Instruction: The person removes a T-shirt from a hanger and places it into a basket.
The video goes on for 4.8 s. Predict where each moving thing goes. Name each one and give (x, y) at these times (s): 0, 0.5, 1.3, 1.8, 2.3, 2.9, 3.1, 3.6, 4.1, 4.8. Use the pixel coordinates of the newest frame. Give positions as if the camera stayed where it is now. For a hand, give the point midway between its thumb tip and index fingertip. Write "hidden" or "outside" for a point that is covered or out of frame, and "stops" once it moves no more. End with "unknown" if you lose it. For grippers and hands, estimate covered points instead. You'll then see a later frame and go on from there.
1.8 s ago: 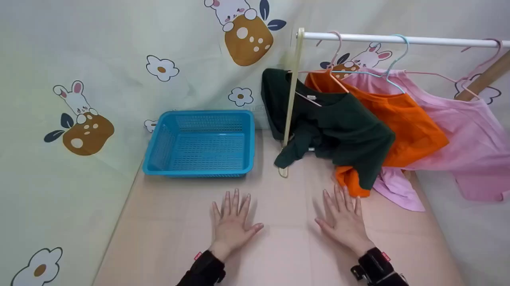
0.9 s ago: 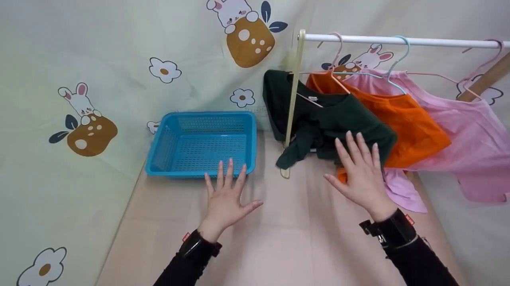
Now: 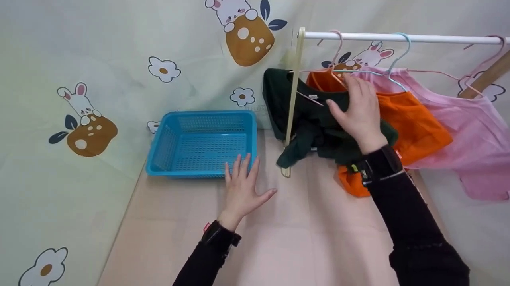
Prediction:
dark green T-shirt: (325, 126) (324, 123) (329, 110) (339, 134) (339, 149) (339, 159) (335, 157) (328, 161) (322, 161) (312, 171)
light pink wire hanger: (333, 79) (328, 77) (351, 66) (368, 99) (373, 136) (363, 166) (355, 170) (348, 173) (352, 169) (328, 155)
left hand: (265, 175) (277, 177) unknown
right hand: (332, 88) (326, 68) (352, 53) (371, 90) (381, 129) (371, 165) (362, 170) (354, 173) (365, 166) (345, 147)

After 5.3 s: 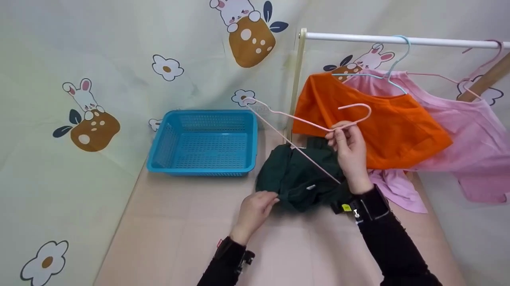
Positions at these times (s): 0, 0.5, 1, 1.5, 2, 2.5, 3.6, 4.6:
dark green T-shirt: (304, 176) (302, 179) (310, 181) (305, 189) stops
light pink wire hanger: (315, 141) (329, 123) (344, 125) (375, 122) (371, 99) (357, 84) (333, 94) (325, 97)
left hand: (275, 201) (267, 210) (257, 206) (232, 202) (232, 204) (240, 203) (261, 203) (280, 195)
right hand: (332, 130) (355, 119) (367, 118) (398, 113) (382, 83) (356, 57) (327, 71) (323, 89)

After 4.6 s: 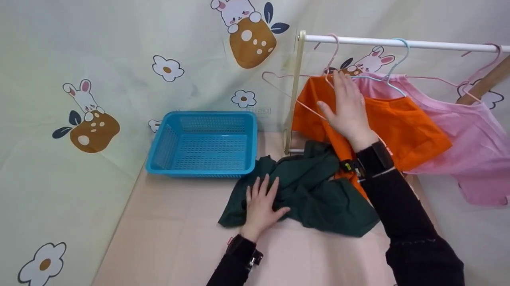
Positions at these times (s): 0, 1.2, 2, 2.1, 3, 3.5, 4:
dark green T-shirt: (304, 191) (303, 190) (299, 192) (297, 191) (252, 143) (210, 119) (209, 142)
left hand: (280, 195) (283, 193) (275, 186) (272, 180) (221, 108) (170, 90) (180, 113)
right hand: (323, 89) (323, 157) (335, 180) (337, 180) (346, 178) (359, 173) (383, 159)

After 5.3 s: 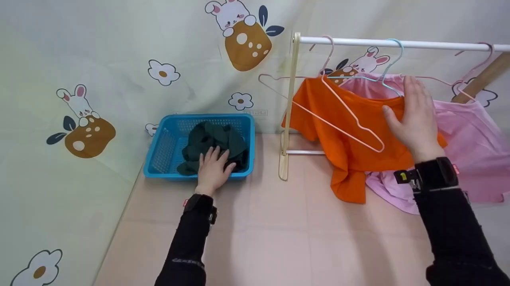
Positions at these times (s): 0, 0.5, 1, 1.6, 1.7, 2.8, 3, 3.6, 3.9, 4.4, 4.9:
orange T-shirt: (360, 133) (360, 133) (359, 133) (358, 130) (360, 128) (358, 164) (365, 169) (359, 174) (352, 176) (343, 183) (338, 184)
light blue wire hanger: (382, 83) (382, 83) (382, 82) (383, 79) (387, 76) (398, 143) (392, 154) (362, 182) (351, 188) (336, 193) (338, 192)
left hand: (228, 159) (238, 163) (258, 174) (273, 191) (273, 192) (276, 188) (276, 185) (282, 186) (287, 187) (287, 190) (282, 196)
right hand: (393, 94) (385, 82) (375, 79) (381, 73) (386, 70) (402, 142) (395, 154) (363, 182) (350, 190) (336, 196) (340, 193)

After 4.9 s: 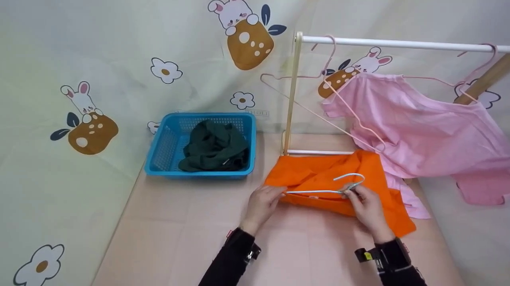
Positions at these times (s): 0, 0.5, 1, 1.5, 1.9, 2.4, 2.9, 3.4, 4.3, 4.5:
orange T-shirt: (339, 184) (334, 188) (334, 188) (333, 187) (327, 186) (327, 187) (332, 188) (339, 190) stops
light blue wire hanger: (339, 192) (346, 186) (334, 183) (327, 170) (317, 161) (322, 148) (353, 143) (400, 128) (406, 111) (396, 99)
left hand: (283, 195) (269, 191) (272, 196) (275, 201) (281, 208) (278, 213) (281, 208) (281, 204) (285, 201) (288, 195)
right hand: (340, 193) (355, 188) (344, 182) (344, 168) (335, 156) (343, 143) (376, 133) (437, 122) (427, 93) (413, 79)

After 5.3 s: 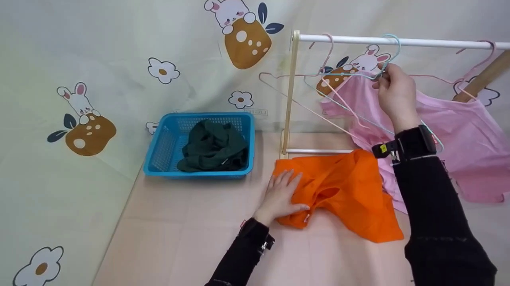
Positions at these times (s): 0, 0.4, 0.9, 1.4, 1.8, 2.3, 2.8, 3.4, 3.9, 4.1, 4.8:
orange T-shirt: (339, 188) (339, 188) (337, 190) (337, 192) (335, 195) (332, 196) (295, 180) (248, 150) (199, 128) (190, 129) (209, 144)
left hand: (302, 192) (306, 194) (304, 201) (299, 207) (292, 202) (281, 184) (260, 152) (202, 114) (134, 96) (129, 97) (199, 146)
right hand: (378, 74) (377, 83) (380, 108) (389, 131) (391, 153) (381, 167) (371, 171) (372, 173) (374, 177) stops

